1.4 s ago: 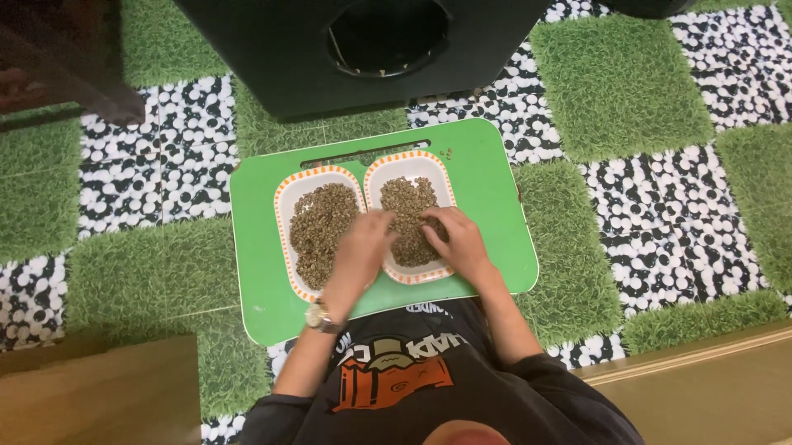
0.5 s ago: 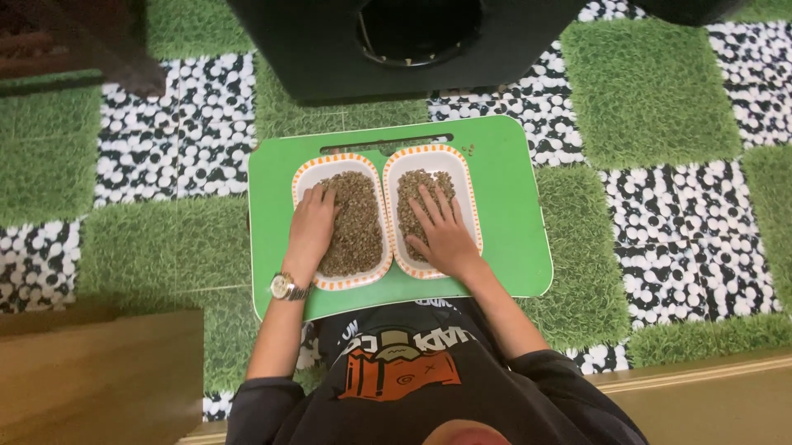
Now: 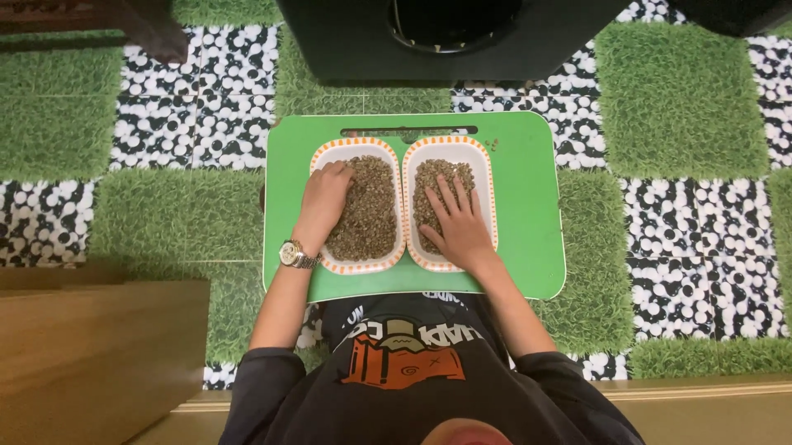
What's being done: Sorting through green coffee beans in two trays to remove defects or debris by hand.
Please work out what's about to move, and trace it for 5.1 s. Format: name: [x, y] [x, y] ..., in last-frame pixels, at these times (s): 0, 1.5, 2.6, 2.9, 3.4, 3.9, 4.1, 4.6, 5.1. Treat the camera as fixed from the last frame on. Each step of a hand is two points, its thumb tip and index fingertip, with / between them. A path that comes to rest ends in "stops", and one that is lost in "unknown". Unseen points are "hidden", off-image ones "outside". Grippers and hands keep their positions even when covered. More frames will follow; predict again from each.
small handful of green coffee beans: hidden [346, 199] [437, 212] stops
left hand: [352, 184]/[351, 181] [337, 190]/[352, 180] [428, 214]/[437, 202] [425, 211]/[434, 200] [427, 214]/[434, 202] [428, 215]/[435, 201] [428, 216]/[435, 201] [433, 214]/[436, 198] [430, 215]/[434, 193]
right hand: [420, 226]/[427, 189] [426, 234]/[431, 200] [443, 209]/[445, 205] [443, 212]/[447, 201] [436, 218]/[436, 212] [435, 218]/[436, 213] [440, 213]/[441, 211] [437, 218]/[437, 213] [433, 220]/[433, 216]

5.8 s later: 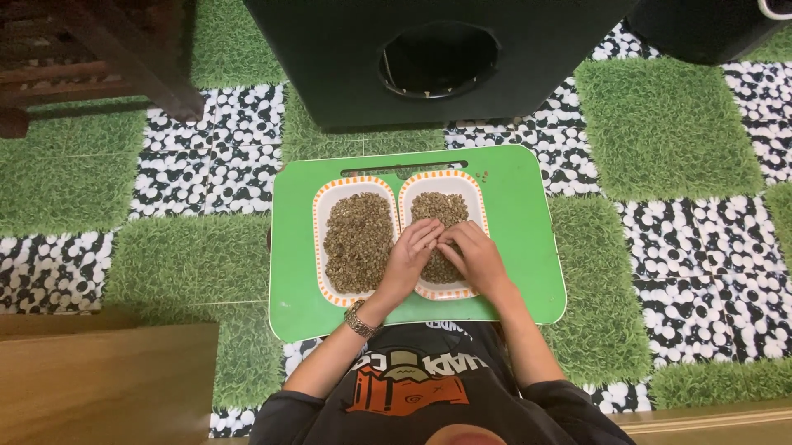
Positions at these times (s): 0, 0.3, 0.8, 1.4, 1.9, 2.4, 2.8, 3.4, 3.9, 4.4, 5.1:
left hand: [430, 249]/[428, 218] [434, 250]/[433, 219] [431, 251]/[434, 220] [429, 248]/[435, 220] [428, 242]/[433, 220] [438, 242]/[444, 231] [440, 242]/[447, 233] [437, 244]/[438, 226] [362, 239]/[352, 226] [365, 242]/[361, 237] [367, 235]/[366, 233]
right hand: [440, 245]/[443, 242] [435, 250]/[434, 244] [434, 250]/[434, 246] [434, 251]/[435, 247] [438, 249]/[441, 247] [444, 246]/[448, 245] [450, 245]/[454, 244] [454, 250]/[457, 248] [437, 258]/[438, 254] [433, 258]/[434, 255] [423, 256]/[426, 254]

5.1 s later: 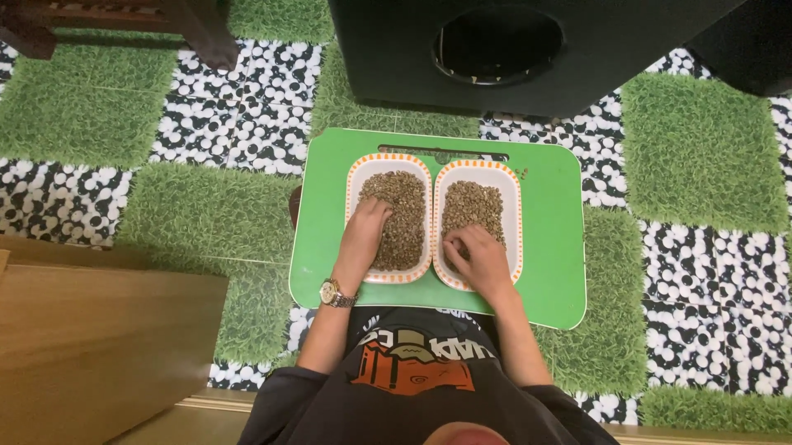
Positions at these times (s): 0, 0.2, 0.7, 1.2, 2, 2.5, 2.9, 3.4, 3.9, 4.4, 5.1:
pinch of green coffee beans: hidden hidden hidden hidden hidden hidden [384, 189] [441, 239] stops
left hand: [394, 213]/[391, 212] [409, 225]/[408, 219] [388, 205]/[387, 204] [387, 204]/[385, 204] [378, 189]/[383, 189] [375, 189]/[382, 187] [385, 194]/[388, 193] [439, 243]/[440, 238] stops

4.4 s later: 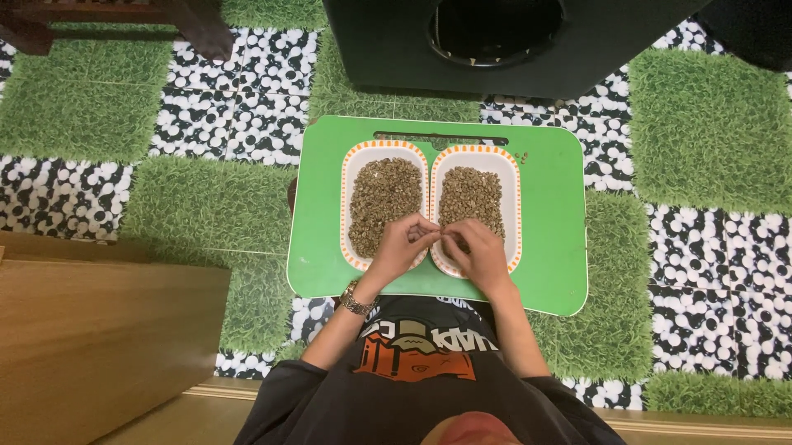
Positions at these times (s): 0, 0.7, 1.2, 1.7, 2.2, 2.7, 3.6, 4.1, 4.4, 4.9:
left hand: [439, 237]/[437, 230] [437, 233]/[436, 226] [441, 232]/[441, 227] [435, 230]/[433, 231] [440, 239]/[431, 239] [404, 200]/[403, 190] [380, 193]/[379, 187] stops
right hand: [445, 234]/[445, 232] [439, 242]/[446, 236] [441, 239]/[446, 236] [473, 226]/[477, 225] [436, 242]/[443, 240] [459, 231]/[460, 227] stops

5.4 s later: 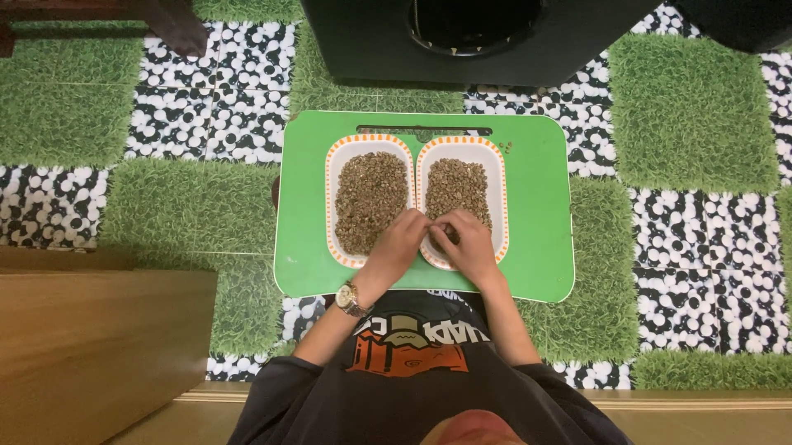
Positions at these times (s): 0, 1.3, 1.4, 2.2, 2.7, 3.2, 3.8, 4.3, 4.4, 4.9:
pinch of green coffee beans: [428, 224] [434, 225] [435, 225] [446, 222] hidden hidden hidden hidden hidden hidden
pinch of green coffee beans: hidden hidden hidden hidden hidden hidden hidden hidden [371, 181] [435, 217]
left hand: [427, 227]/[429, 226] [434, 227]/[434, 227] [434, 228]/[434, 227] [442, 228]/[443, 217] [432, 212]/[424, 207] [370, 190]/[367, 178] [371, 189]/[368, 185] [373, 184]/[370, 184] [373, 184]/[371, 184] [428, 220]/[432, 221]
right hand: [434, 229]/[436, 226] [439, 229]/[437, 230] [437, 229]/[436, 230] [450, 234]/[450, 227] [458, 225]/[460, 220] [456, 225]/[459, 219] [452, 225]/[458, 220] [452, 227]/[457, 220] [451, 227]/[456, 221] [441, 232]/[443, 221]

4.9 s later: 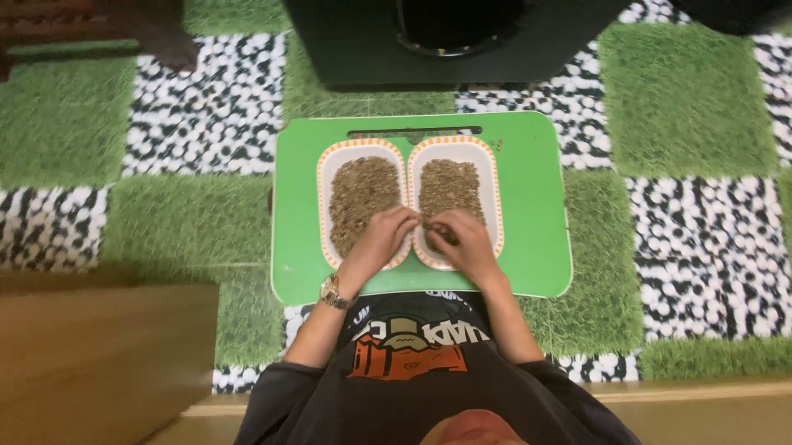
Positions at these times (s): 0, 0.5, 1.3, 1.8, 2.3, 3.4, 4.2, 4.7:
pinch of green coffee beans: [421, 219] [438, 224] [438, 228] [424, 231] [420, 232] [414, 224] [417, 225] [424, 226]
left hand: [414, 223]/[419, 223] [435, 227]/[440, 229] [428, 227]/[432, 237] [418, 236]/[421, 241] [414, 239]/[421, 243] [408, 227]/[415, 225] [411, 229]/[417, 226] [416, 231]/[422, 223]
right hand: [429, 233]/[429, 222] [436, 229]/[437, 224] [451, 225]/[451, 224] [429, 240]/[426, 231] [424, 236]/[425, 234] [410, 239]/[413, 219] [414, 233]/[417, 223] [419, 234]/[419, 226]

